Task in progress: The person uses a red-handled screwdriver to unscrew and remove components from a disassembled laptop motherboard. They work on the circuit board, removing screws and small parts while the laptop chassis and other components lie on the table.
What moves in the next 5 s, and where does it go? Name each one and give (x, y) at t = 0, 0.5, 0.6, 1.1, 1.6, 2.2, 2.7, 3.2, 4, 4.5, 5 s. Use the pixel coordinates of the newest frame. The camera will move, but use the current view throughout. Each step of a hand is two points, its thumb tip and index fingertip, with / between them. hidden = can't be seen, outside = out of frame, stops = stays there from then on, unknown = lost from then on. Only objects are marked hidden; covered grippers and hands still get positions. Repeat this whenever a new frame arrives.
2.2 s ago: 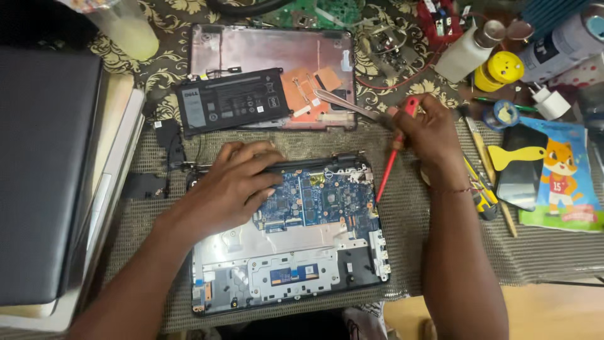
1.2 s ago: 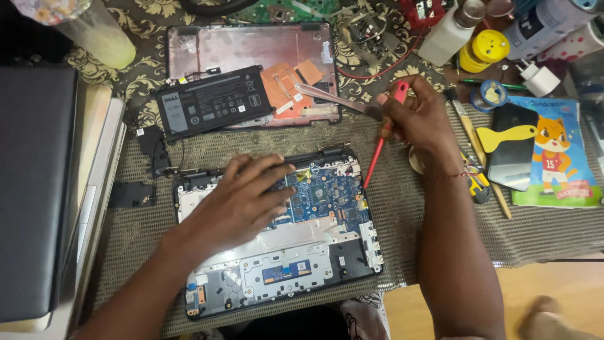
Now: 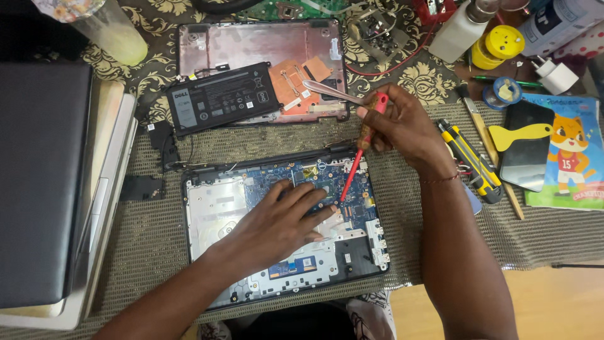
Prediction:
red-handled screwdriver: (363, 142) (368, 139) (370, 135) (368, 141) (375, 125) (389, 118) (396, 113) (401, 111) stops
left hand: (321, 238)/(329, 213) (322, 239)/(328, 213) (322, 238)/(327, 211) (317, 218)/(323, 205) (327, 197)/(333, 195) (328, 211)/(342, 204) (327, 207)/(346, 203) (317, 176)/(332, 171) (333, 199)/(338, 204) (329, 199)/(333, 201) (327, 189)/(322, 196)
right hand: (357, 111)/(364, 100) (364, 106)/(369, 95) (366, 105)/(373, 90) (376, 107)/(371, 92) (398, 91)/(388, 78) (410, 84)/(406, 75) (417, 78)/(418, 70) (424, 73)/(428, 68) stops

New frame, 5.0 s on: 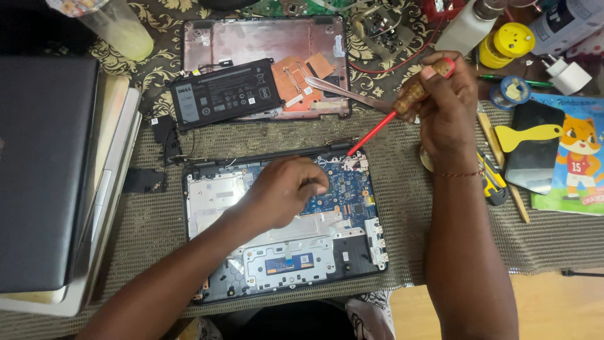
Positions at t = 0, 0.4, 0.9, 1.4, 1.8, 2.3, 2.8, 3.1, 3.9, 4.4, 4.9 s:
red-handled screwdriver: (401, 107) (406, 104) (416, 98) (415, 100) (416, 99) (493, 87) (457, 195) (438, 194) (442, 191) (441, 185) (445, 184)
left hand: (326, 188)/(320, 195) (335, 180)/(338, 184) (370, 196)/(373, 197) (367, 194)/(367, 193) (367, 187)/(371, 189) (337, 206)/(353, 203) (335, 222)/(359, 197) (341, 215)/(358, 198) (345, 219)/(357, 197) (344, 221)/(359, 194) (345, 219)/(361, 192)
right hand: (424, 70)/(426, 64) (429, 68)/(432, 62) (445, 61)/(447, 54) (443, 63)/(445, 55) (446, 61)/(447, 55) (565, 59)/(564, 38) (496, 198)/(522, 181) (468, 193)/(493, 177) (480, 191)/(502, 173) (486, 178)/(498, 164) (489, 179)/(502, 163)

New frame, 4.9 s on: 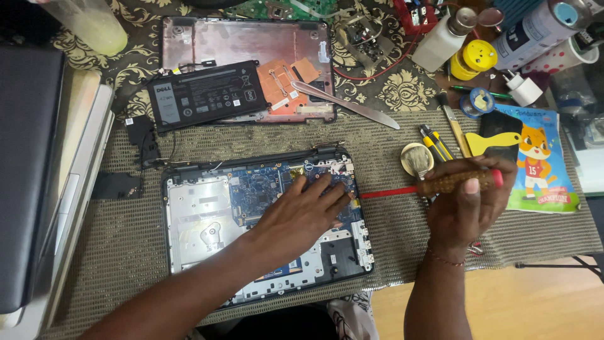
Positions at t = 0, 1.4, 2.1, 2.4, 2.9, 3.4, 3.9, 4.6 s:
red-handled screwdriver: (430, 186) (436, 186) (438, 188) (437, 189) (429, 189) (413, 181) (400, 187) (391, 190)
right hand: (472, 181)/(481, 167) (483, 178)/(487, 166) (480, 184)/(492, 171) (477, 187)/(486, 169) (462, 186)/(477, 168) (443, 188)/(442, 139) (386, 188)/(396, 156) (384, 178)/(391, 166)

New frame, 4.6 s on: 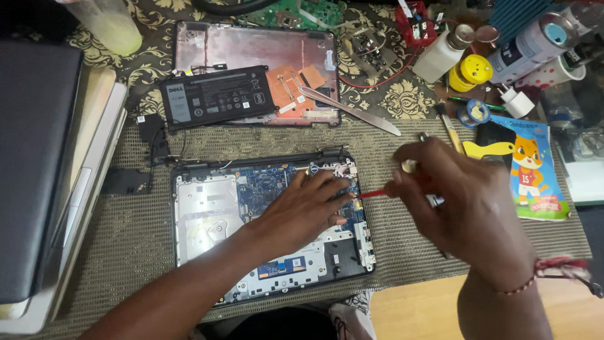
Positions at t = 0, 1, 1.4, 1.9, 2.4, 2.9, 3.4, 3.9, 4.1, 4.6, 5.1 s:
red-handled screwdriver: (398, 188) (398, 181) (393, 186) (397, 182) (396, 184) (399, 184) (399, 185) (388, 179) (387, 180) (396, 166) (394, 93)
right hand: (391, 176)/(398, 165) (389, 176)/(402, 166) (404, 191)/(397, 189) (396, 163)/(407, 181) (394, 169)/(411, 181) (392, 182)/(417, 179) (402, 169)/(417, 184) (388, 175)/(400, 173) (385, 172)/(405, 171) (392, 163)/(420, 122) (421, 75)/(444, 74)

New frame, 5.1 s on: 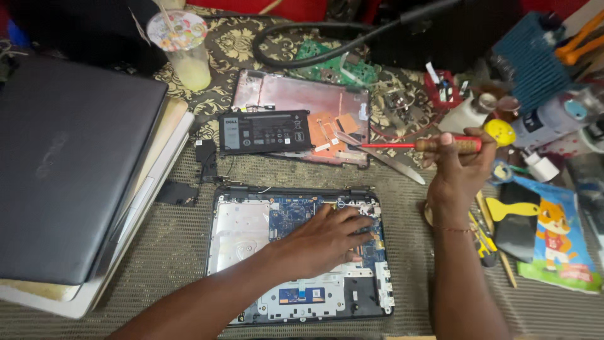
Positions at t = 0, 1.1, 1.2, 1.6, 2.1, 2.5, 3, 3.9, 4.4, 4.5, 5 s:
red-handled screwdriver: (422, 145) (408, 153) (406, 153) (417, 154) (404, 156) (410, 157) (396, 168) (391, 168) (386, 172) stops
left hand: (357, 259)/(371, 236) (310, 189)/(312, 173) (309, 190)/(311, 173) (309, 191)/(312, 178) (310, 194)/(311, 176) (310, 196)/(311, 177) (317, 203)/(328, 186) (310, 193)/(316, 186) (297, 190)/(302, 186) (291, 186)/(297, 178) (294, 195)/(298, 188)
right hand: (448, 133)/(468, 135) (429, 141)/(448, 138) (427, 140)/(445, 137) (448, 138)/(457, 137) (430, 139)/(441, 139) (437, 138)/(446, 139) (414, 144)/(419, 143) (411, 146)/(418, 141) (405, 150)/(414, 143) (402, 150)/(411, 145) (400, 151)/(409, 145)

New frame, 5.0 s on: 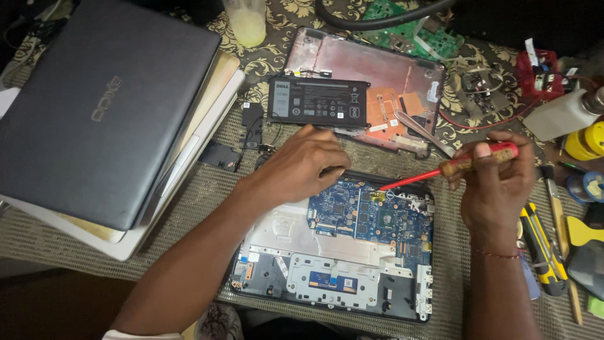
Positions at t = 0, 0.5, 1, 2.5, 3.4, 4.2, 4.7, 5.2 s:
red-handled screwdriver: (450, 168) (451, 167) (455, 167) (397, 197) (370, 201) (348, 190) (346, 191) (342, 192)
left hand: (342, 177)/(348, 170) (349, 180)/(353, 172) (325, 200)/(338, 203) (306, 224)/(313, 217) (312, 235)/(310, 218) stops
right hand: (482, 145)/(494, 139) (483, 145)/(495, 139) (488, 146)/(502, 140) (423, 178)/(438, 167) (367, 198)/(393, 171) (348, 178)/(369, 157) (345, 181)/(367, 158) (341, 183)/(360, 161)

